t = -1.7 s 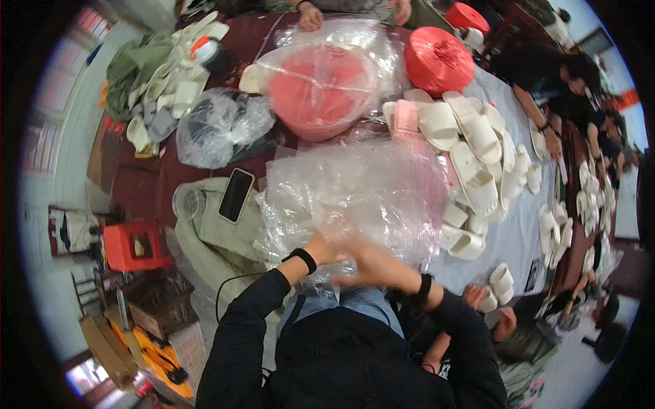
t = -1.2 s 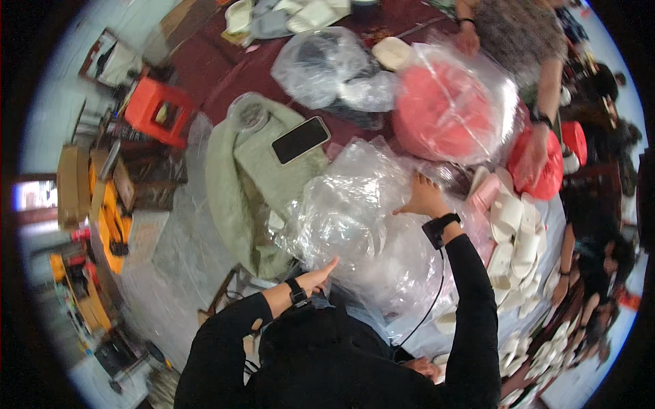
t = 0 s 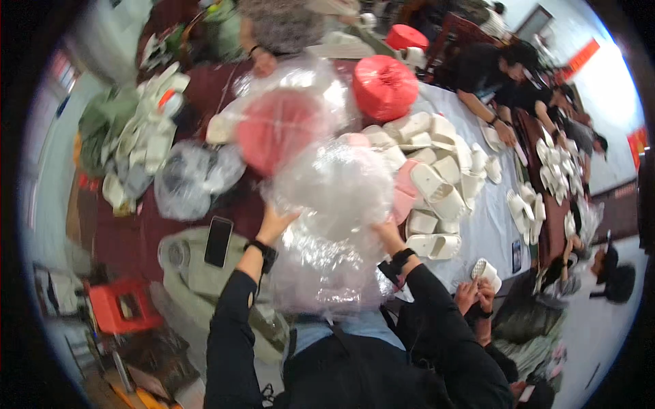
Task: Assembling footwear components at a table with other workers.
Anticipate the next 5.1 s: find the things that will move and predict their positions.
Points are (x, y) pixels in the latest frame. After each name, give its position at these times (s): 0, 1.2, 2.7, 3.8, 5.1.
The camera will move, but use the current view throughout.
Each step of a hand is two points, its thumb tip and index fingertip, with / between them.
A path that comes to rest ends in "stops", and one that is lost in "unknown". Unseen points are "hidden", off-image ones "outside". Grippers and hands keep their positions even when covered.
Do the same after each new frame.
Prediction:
stack of clear plastic bags: (332, 204) (336, 218) (345, 210) (345, 210) (340, 221)
loose translucent plastic bag: (279, 125) (279, 125) (294, 117) (292, 118) (290, 121)
left hand: (298, 213)/(281, 187) (295, 221)/(274, 208) (291, 144)/(288, 148) (284, 150)/(281, 143) (305, 228)/(304, 219)
right hand: (371, 219)/(374, 210) (393, 194)/(395, 189) (306, 197)/(309, 176) (316, 187)/(314, 166) (321, 178)/(325, 176)

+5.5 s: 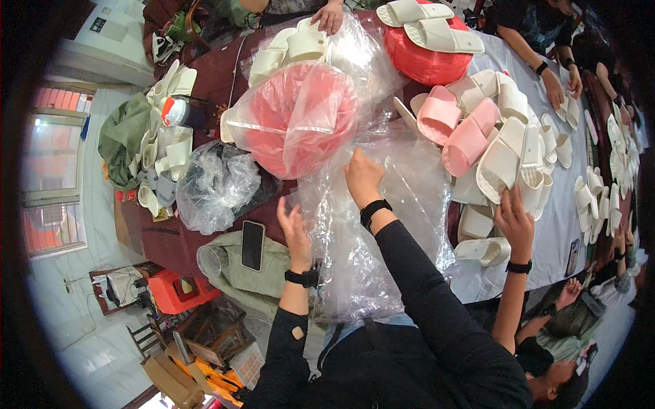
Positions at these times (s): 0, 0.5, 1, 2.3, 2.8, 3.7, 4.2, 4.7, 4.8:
pair of white slippers: (510, 162) (510, 162) (510, 162) (510, 162) (478, 237) (511, 267) (470, 250) (460, 312) (454, 302)
left hand: (297, 213)/(292, 199) (330, 217)/(322, 194) (299, 151)/(293, 151) (338, 254)/(338, 230) (342, 271)/(356, 257) (339, 280)/(348, 261) (339, 267)/(344, 252) (344, 258)/(348, 254) (353, 260)/(354, 259)
right hand: (350, 167)/(356, 160) (340, 195)/(336, 176) (338, 195)/(331, 172) (348, 195)/(348, 173) (451, 213)/(460, 194) (483, 273)/(485, 262) (461, 243)/(453, 227) (467, 273)/(476, 265) (452, 257)/(460, 251)

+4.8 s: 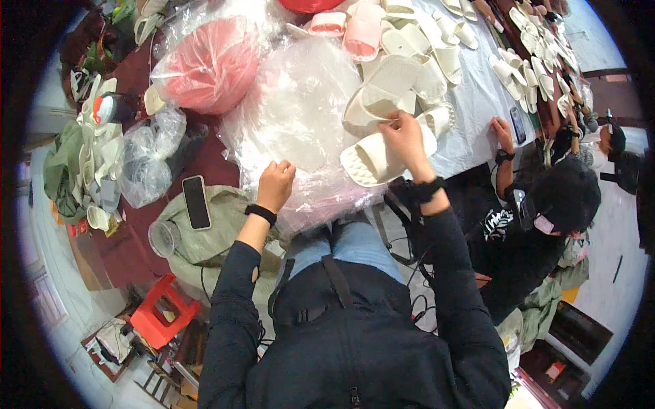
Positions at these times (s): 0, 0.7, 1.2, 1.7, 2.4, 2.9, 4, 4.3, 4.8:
pair of white slippers: (389, 123) (379, 125) (356, 203) (360, 192) (355, 180) (363, 186) (351, 149) (347, 131) (319, 113)
clear plastic bag: (299, 138) (293, 142) (298, 136) (304, 132) (311, 135) (324, 138) (346, 139) (345, 140) (333, 133)
left hand: (291, 176)/(291, 173) (280, 187)/(281, 179) (286, 165)/(291, 155) (309, 188)/(319, 176) (302, 196)/(313, 177) (313, 192)/(328, 170) (336, 203)/(362, 192) (343, 253)/(356, 223) (324, 182)/(331, 168)
right hand: (380, 124)/(387, 119) (380, 124)/(381, 116) (372, 196)/(363, 197) (369, 192)/(367, 189) (362, 180)/(360, 177) (355, 191)/(363, 180) (361, 173)/(355, 149) (376, 163)/(368, 144) (335, 131)/(313, 114)

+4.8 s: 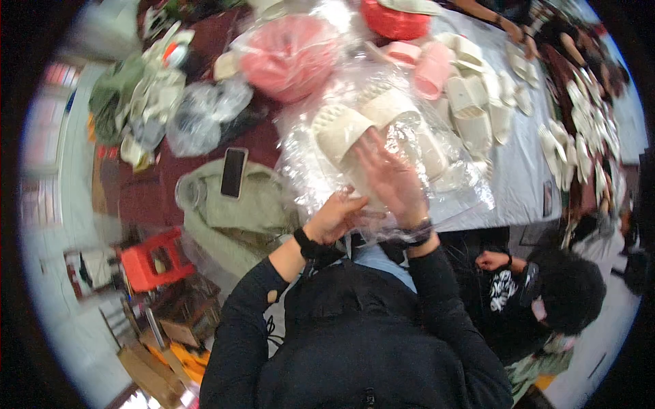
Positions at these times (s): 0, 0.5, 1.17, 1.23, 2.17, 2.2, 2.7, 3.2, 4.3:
pair of white slippers: (377, 133) (339, 161) (300, 265) (276, 276) hidden hidden hidden hidden hidden
clear plastic bag: (384, 153) (336, 171) (313, 273) (294, 270) hidden hidden hidden hidden hidden
left hand: (362, 194)/(372, 184) (349, 207)/(353, 185) (272, 258)/(271, 253) (270, 265)/(268, 260) (297, 354)/(311, 350) (303, 349)/(315, 346) (317, 343)/(318, 343) (261, 285)/(262, 283) (402, 96)/(410, 86)
right hand: (387, 152)/(372, 132) (371, 208)/(376, 180) (386, 226)/(364, 224) (349, 236)/(339, 235) (346, 208)/(343, 180) (352, 207)/(347, 179) (375, 195)/(363, 174) (379, 198)/(362, 190) (341, 169)/(337, 161)

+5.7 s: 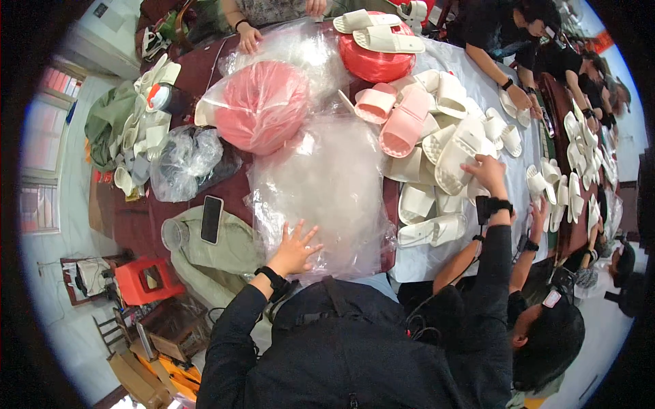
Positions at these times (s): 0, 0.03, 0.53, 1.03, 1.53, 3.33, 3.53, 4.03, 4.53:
pair of white slippers: (457, 153) (457, 155) (342, 192) (335, 201) (367, 283) (290, 258) (224, 274) (228, 300) hidden
clear plastic bag: (320, 199) (320, 199) (320, 199) (303, 202) (318, 204) (305, 224) (257, 233) (236, 297) hidden
left hand: (311, 266)/(322, 245) (312, 268)/(323, 245) (313, 249)/(325, 234) (306, 247)/(313, 236) (331, 248)/(338, 229) (275, 276)/(272, 269) (256, 290)/(250, 283) (243, 322)/(241, 321) (250, 309)/(249, 308)
right hand: (463, 169)/(476, 164) (463, 166)/(477, 161) (339, 192)/(349, 182) (345, 210)/(348, 197) (379, 267)/(371, 267) (329, 258)/(315, 242) (292, 295)/(273, 282) (240, 319)/(227, 314) (262, 279)/(255, 267)

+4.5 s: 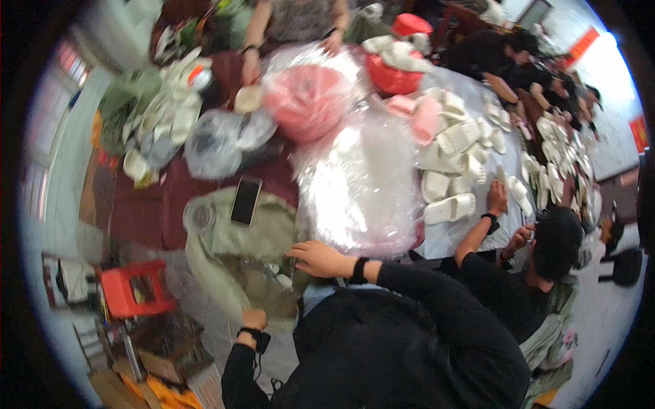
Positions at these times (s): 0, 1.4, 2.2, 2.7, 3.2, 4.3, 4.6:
pair of white slippers: (445, 200) (434, 205) (443, 189) (440, 188) (417, 184) (394, 198) (394, 194)
left hand: (264, 321)/(262, 321) (334, 233)/(341, 217) (333, 235)/(341, 218) (333, 235)/(342, 217) (334, 234)/(344, 215) (324, 236)/(327, 220) (328, 234)/(336, 224)
right hand: (300, 267)/(291, 254) (430, 203)/(439, 193) (446, 185)/(462, 185) (445, 192)/(449, 178) (423, 195)/(422, 198) (373, 209)/(377, 202) (385, 197)/(386, 198)

